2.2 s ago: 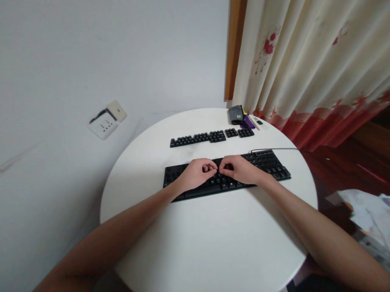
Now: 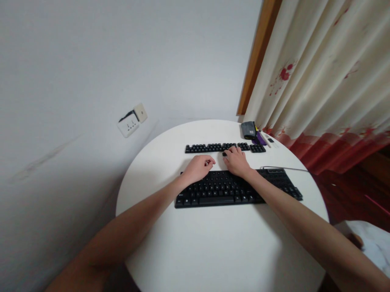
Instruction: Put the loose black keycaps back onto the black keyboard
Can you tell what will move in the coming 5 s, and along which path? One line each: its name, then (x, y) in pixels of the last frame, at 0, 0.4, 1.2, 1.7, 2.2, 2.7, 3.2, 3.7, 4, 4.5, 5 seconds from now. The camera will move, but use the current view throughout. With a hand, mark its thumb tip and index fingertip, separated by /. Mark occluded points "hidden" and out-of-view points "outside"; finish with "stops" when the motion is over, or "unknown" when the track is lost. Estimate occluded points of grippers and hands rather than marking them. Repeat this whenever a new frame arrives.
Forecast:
small black keycap: (224, 154) (218, 159) (219, 160) (252, 167) (244, 180) (243, 184) (243, 184) (242, 185) (242, 184) hidden hidden
left hand: (212, 163)/(216, 165) (211, 162)/(214, 161) (211, 165)/(214, 164) (235, 181)/(236, 177) (241, 185)/(243, 186) (241, 187)/(242, 188) (241, 188)/(242, 189) (240, 188)/(242, 190) (241, 189)/(243, 190) (245, 201)/(244, 190) (245, 198)/(243, 192)
right hand: (224, 158)/(225, 154) (220, 162)/(218, 157) (219, 163)/(216, 162) (252, 170)/(250, 169) (247, 182)/(245, 182) (246, 184)/(243, 185) (246, 185)/(244, 185) (246, 187)/(244, 186) (245, 185)/(244, 186) stops

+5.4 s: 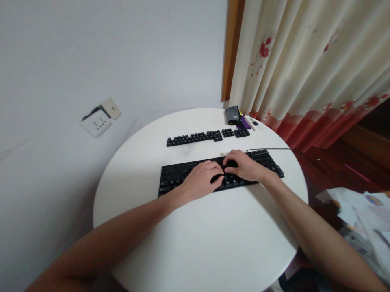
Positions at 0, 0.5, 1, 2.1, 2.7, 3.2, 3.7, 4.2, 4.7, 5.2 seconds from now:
wide black keycap: (218, 140) (218, 140) (218, 140) (218, 140) (218, 141) (230, 145) (235, 166) stops
left hand: (223, 177)/(226, 177) (223, 177)/(226, 176) (222, 177)/(226, 176) (224, 180)/(229, 175) (223, 181)/(228, 174) (223, 180)/(228, 174) (225, 180)/(231, 175) (226, 183)/(234, 171) stops
right hand: (226, 170)/(224, 166) (226, 169)/(225, 165) (226, 169)/(226, 165) (234, 147)/(227, 145) (222, 143)/(218, 142) (233, 145)/(231, 144) (237, 167)/(234, 168) (236, 170)/(231, 171) stops

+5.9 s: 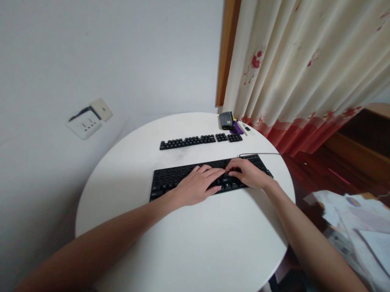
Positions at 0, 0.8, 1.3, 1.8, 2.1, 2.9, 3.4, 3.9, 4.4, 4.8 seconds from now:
small black keycap: hidden hidden hidden hidden hidden hidden hidden hidden (232, 145) (246, 166)
left hand: (221, 188)/(226, 172) (221, 190)/(228, 175) (222, 192)/(228, 177) (221, 193)/(227, 176) (221, 194)/(225, 171) (212, 190)/(221, 176) (231, 141)/(232, 138) (232, 142)/(233, 141) (233, 144)/(232, 145) (246, 166)/(248, 167)
right hand: (229, 173)/(226, 174) (230, 170)/(230, 172) (230, 172)/(230, 172) (230, 171)/(230, 170) (245, 150)/(242, 151) (265, 169)/(260, 166) (241, 139)/(236, 136) (238, 141)/(233, 140) (237, 147)/(236, 147) (237, 147)/(236, 148)

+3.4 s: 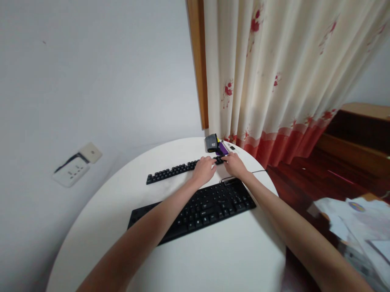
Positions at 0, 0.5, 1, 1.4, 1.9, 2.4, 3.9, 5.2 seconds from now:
small black keycap: hidden hidden (218, 169) (230, 192) (234, 197) hidden hidden hidden
small black keycap: hidden hidden (222, 170) (223, 169) (224, 169) (226, 163) (236, 194) (236, 193)
left hand: (215, 165)/(217, 162) (218, 166)/(219, 165) (218, 168)/(219, 169) (231, 191)/(233, 192) (234, 197)/(236, 199) (235, 198)/(236, 200) (235, 200)/(236, 200) (230, 202)/(235, 201)
right hand: (225, 161)/(221, 159) (224, 164)/(220, 162) (224, 170)/(223, 170) (224, 170)/(223, 170) (224, 170)/(224, 170) (228, 163)/(227, 163) (240, 196)/(237, 198) (240, 196)/(237, 198)

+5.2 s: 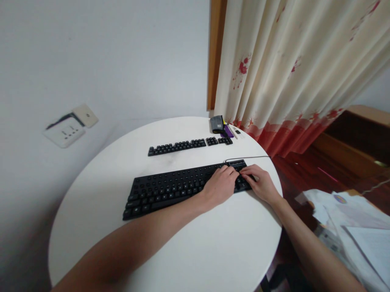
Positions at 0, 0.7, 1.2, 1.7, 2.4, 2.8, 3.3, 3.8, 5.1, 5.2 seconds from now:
long black keycap: (229, 142) (229, 142) (229, 142) (229, 142) (229, 142) (229, 142) (229, 142) (231, 141) (248, 145) (250, 148)
left hand: (233, 180)/(238, 180) (237, 179)/(238, 180) (237, 180)/(240, 178) (237, 180)/(240, 178) (237, 179)/(240, 177) (236, 179)/(240, 179) (232, 161)/(236, 159) (226, 143)/(229, 141) (245, 169)/(246, 171) (246, 172)/(247, 174)
right hand: (244, 175)/(241, 177) (245, 176)/(242, 177) (248, 178)/(241, 177) (250, 176)/(241, 179) (253, 176)/(243, 174) (252, 177)/(242, 177) (255, 163)/(248, 159) (235, 144)/(230, 139) (248, 147)/(247, 145) (250, 150)/(249, 148)

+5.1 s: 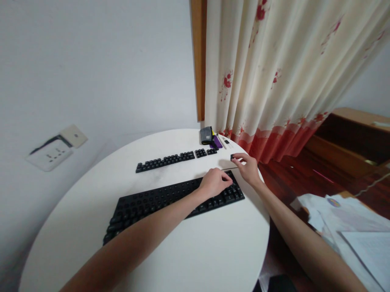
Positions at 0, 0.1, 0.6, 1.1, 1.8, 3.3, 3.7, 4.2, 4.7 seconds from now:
black keyboard: (180, 201) (180, 201) (180, 201) (180, 201) (180, 201) (180, 201) (187, 201) (191, 199) (199, 189)
long black keycap: (233, 157) (234, 160) (238, 174) (237, 181) (235, 184) hidden hidden hidden hidden
left hand: (231, 182)/(233, 183) (232, 184)/(234, 186) (233, 186)/(233, 191) (235, 189)/(235, 190) (235, 191)/(233, 193) (214, 175)/(222, 174) (131, 186)/(138, 181) (104, 223)/(114, 214) (133, 211)/(137, 222)
right hand: (234, 158)/(233, 157) (235, 162)/(235, 160) (241, 177)/(239, 173) (240, 183)/(237, 180) (239, 184)/(236, 182) (241, 182)/(236, 187) (242, 183)/(236, 185) (240, 185)/(236, 182) (243, 175)/(240, 171)

